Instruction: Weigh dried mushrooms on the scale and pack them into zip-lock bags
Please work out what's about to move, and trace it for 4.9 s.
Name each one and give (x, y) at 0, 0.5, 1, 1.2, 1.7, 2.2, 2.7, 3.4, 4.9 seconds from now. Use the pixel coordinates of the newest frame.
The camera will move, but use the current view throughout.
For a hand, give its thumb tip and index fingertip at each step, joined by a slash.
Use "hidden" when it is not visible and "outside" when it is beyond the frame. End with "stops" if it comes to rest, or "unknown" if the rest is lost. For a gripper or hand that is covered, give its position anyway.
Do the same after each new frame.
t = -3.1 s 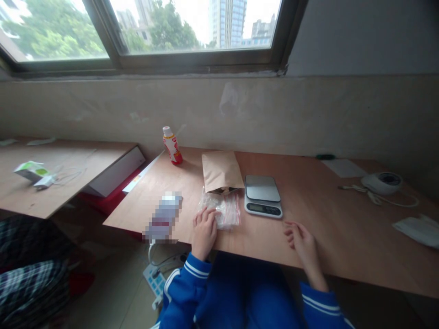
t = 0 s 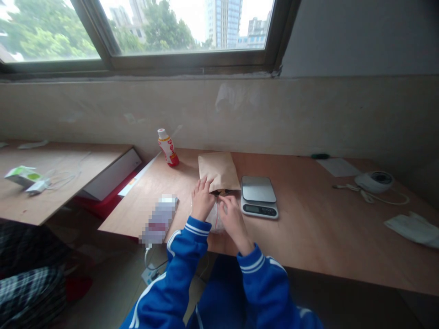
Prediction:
small bunch of dried mushroom slices: hidden hidden (228, 197) (241, 201) (255, 184) stops
pale dried mushroom pieces: hidden hidden hidden hidden hidden hidden (224, 197) (264, 190) (264, 190)
right hand: (223, 203)/(217, 196) (219, 194)/(226, 194) (227, 198)/(227, 203) (237, 203)/(239, 208) (254, 188)/(260, 182) (223, 197)/(224, 193) (227, 198)/(228, 193) (246, 198)/(240, 194) (250, 203)/(248, 196)

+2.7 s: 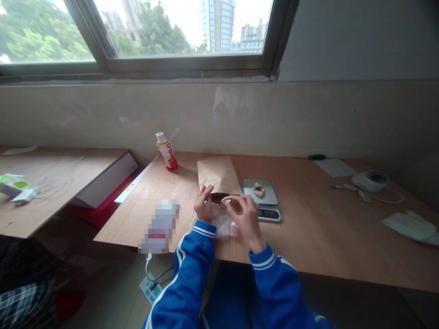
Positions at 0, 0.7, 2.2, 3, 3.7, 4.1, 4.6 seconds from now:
clear zip-lock bag: hidden hidden hidden hidden (221, 220) (217, 229) (261, 221)
pale dried mushroom pieces: (227, 200) (266, 192) stops
tan dried mushroom slice: hidden hidden (245, 197) (256, 194) (256, 194) (256, 194) hidden
left hand: (209, 193)/(213, 187) (210, 193)/(213, 187) (209, 192)/(211, 186) (217, 205)/(224, 204) (217, 222)/(218, 214) (222, 230)/(224, 227) (262, 234)/(268, 217)
right hand: (230, 201)/(231, 196) (249, 201)/(242, 197) (253, 206)/(250, 199) (293, 223)/(287, 218) unknown

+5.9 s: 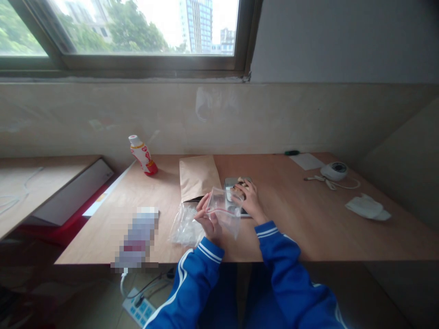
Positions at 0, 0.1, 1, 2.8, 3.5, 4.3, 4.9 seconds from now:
clear zip-lock bag: (224, 212) (221, 212) (227, 210) hidden (241, 216) (244, 223) (246, 221)
right hand: (232, 196)/(235, 187) (235, 194)/(236, 187) (250, 180)/(247, 186) (227, 206)/(228, 190) (260, 211)/(256, 209) (264, 213)/(265, 212) (269, 210)/(264, 211)

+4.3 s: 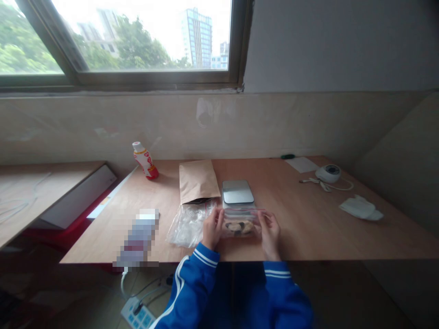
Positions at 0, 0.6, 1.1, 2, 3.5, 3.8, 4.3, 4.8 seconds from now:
right hand: (259, 213)/(260, 213) (263, 210)/(259, 212) (262, 211)/(260, 212) (256, 212)/(254, 211) (253, 213)/(251, 213) (253, 214)/(252, 213) (252, 214)/(250, 211) (249, 214)/(247, 214)

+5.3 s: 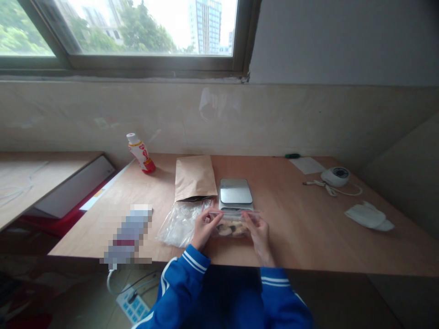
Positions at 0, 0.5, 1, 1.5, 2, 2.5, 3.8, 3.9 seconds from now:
clear zip-lock bag: (232, 225) (231, 223) (229, 227) (224, 229) (214, 232) (213, 232) (261, 201) (264, 199)
left hand: (222, 214)/(223, 213) (222, 214)/(222, 215) (225, 217)/(225, 217) (222, 216)/(222, 217) (223, 217)/(223, 217) (222, 216)/(221, 215) (212, 208)/(219, 216) (213, 208)/(220, 217)
right hand: (244, 215)/(242, 214) (244, 217)/(243, 216) (237, 218)/(236, 216) (236, 218)/(235, 219) (230, 219)/(229, 220) (225, 217)/(224, 217) (272, 188)/(285, 184) (263, 196)/(273, 188)

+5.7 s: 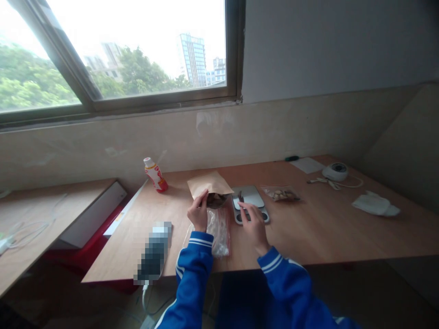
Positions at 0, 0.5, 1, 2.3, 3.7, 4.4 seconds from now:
brown dried mushroom slice: hidden hidden hidden hidden (233, 213) (247, 200)
left hand: (206, 196)/(206, 190) (210, 197)/(210, 192) (210, 202)/(212, 196) (211, 208)/(213, 203) stops
right hand: (242, 208)/(236, 202) (222, 210)/(214, 203) (220, 207)/(213, 200) (245, 203)/(241, 198) (247, 221)/(236, 213) (255, 209)/(242, 201)

